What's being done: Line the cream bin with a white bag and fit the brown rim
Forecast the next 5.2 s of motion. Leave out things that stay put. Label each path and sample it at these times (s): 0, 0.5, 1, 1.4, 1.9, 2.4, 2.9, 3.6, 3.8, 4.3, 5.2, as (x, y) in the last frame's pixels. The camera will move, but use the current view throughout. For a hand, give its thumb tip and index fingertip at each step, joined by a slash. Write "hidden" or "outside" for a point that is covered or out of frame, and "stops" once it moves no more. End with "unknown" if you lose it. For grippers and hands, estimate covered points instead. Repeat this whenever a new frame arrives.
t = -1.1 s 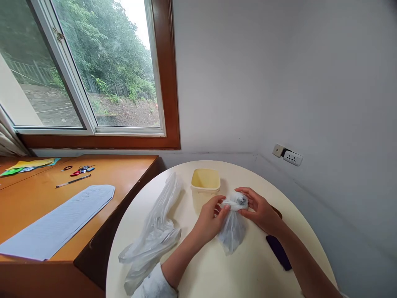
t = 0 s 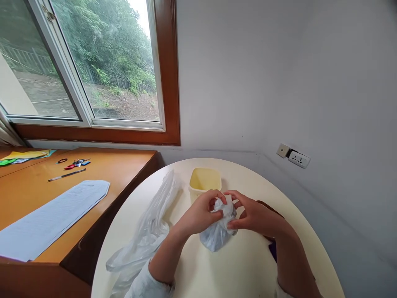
white bag with paper scraps: (219, 225) (223, 224) (227, 226) (227, 226) (227, 227) (228, 230) (235, 216) (229, 229) (232, 217) (224, 226) (226, 216)
left hand: (221, 214)/(228, 206) (214, 206)/(224, 201) (217, 212)/(229, 201) (223, 214)/(229, 200) (221, 214)/(233, 198) (219, 206)/(219, 210) (220, 206)/(215, 213) (230, 212)/(227, 211) (233, 217)/(228, 208) (220, 212)/(221, 209) (226, 203)/(220, 195)
right hand: (230, 227)/(226, 202) (227, 214)/(232, 215) (234, 213)/(240, 213) (231, 216)/(235, 215) (231, 224)/(229, 220) (231, 213)/(234, 212) (237, 201)/(236, 202) (241, 213)/(240, 212) (237, 209)/(239, 209) (231, 216)/(234, 217) (230, 206)/(227, 202)

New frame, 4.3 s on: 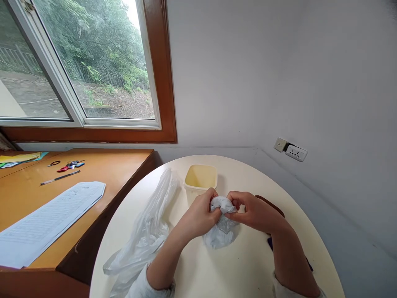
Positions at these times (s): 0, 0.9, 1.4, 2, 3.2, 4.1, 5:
white bag with paper scraps: (221, 223) (223, 214) (218, 226) (225, 211) (226, 205) (235, 237) (211, 174)
left hand: (217, 209)/(219, 207) (223, 201)/(216, 193) (216, 208)/(218, 198) (227, 203)/(221, 204) (203, 188)/(198, 192) (234, 222)/(237, 208) (172, 170)/(169, 180)
right hand: (228, 213)/(231, 214) (226, 204)/(224, 199) (230, 205)/(229, 201) (232, 195)/(228, 194) (243, 185)/(243, 185) (244, 196)/(239, 187) (262, 181)/(259, 172)

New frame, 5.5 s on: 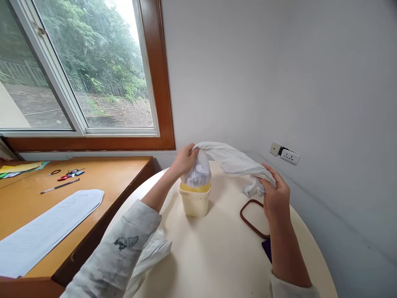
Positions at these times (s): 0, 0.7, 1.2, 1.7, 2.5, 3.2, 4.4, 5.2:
cream plastic bin: (195, 199) (195, 199) (197, 207) (199, 216) (197, 223) stops
white bag with paper scraps: (218, 159) (218, 180) (213, 192) (215, 181) (197, 175) (203, 173) (214, 198) (195, 215)
left hand: (198, 149)/(196, 156) (193, 180)/(188, 167) (184, 190)/(192, 175) (205, 203)/(205, 205) (189, 156)/(200, 166) (173, 153)/(168, 155) (156, 197)/(157, 200) (168, 187)/(173, 188)
right hand: (260, 174)/(264, 165) (254, 182)/(254, 174) (229, 192)/(231, 187) (231, 170)/(228, 165) (207, 169)/(206, 168) (230, 163)/(230, 161) (268, 184)/(263, 182) (213, 220)/(211, 209)

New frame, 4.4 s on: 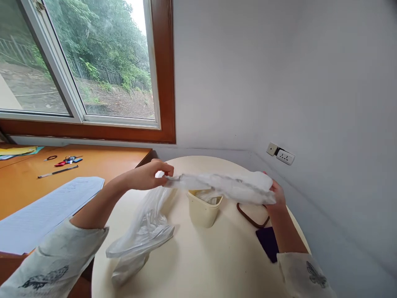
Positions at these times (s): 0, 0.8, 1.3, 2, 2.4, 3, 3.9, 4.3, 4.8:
white bag with paper scraps: (218, 186) (202, 200) (210, 202) (201, 200) (198, 194) (203, 182) (212, 180) (217, 202) (208, 207)
left hand: (167, 182)/(167, 185) (179, 174)/(182, 174) (188, 185)/(186, 183) (180, 180)/(175, 179) (170, 180)/(169, 195) (180, 175)/(175, 180) (196, 169)/(193, 173) (195, 214)/(192, 216) (187, 194)/(184, 198)
right hand: (266, 178)/(261, 175) (216, 206)/(215, 196) (226, 180)/(224, 187) (226, 190)/(218, 171) (245, 173)/(240, 171) (228, 180)/(231, 180) (227, 172)/(227, 174) (243, 209)/(245, 212) (228, 205)/(225, 213)

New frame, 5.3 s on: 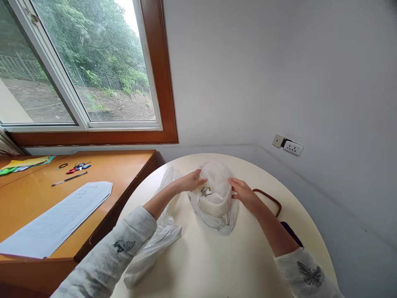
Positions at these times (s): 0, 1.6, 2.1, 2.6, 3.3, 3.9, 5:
white bag with paper scraps: (215, 199) (217, 205) (218, 208) (214, 211) (213, 210) (218, 214) hidden
left hand: (209, 179)/(208, 174) (199, 196)/(196, 201) (200, 213)/(198, 217) (191, 204)/(186, 208) (185, 209)/(185, 196) (200, 210)/(214, 207) unknown
right hand: (229, 178)/(224, 182) (238, 177)/(237, 178) (244, 200)/(239, 193) (240, 211)/(239, 212) (250, 215)/(254, 203) (233, 193)/(228, 184) unknown

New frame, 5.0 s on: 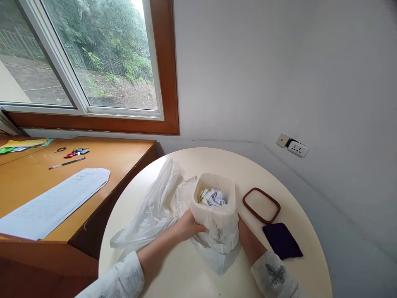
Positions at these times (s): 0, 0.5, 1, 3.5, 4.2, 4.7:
brown bin rim: (261, 205) (261, 205) (261, 205) (261, 205) (257, 190) (224, 171)

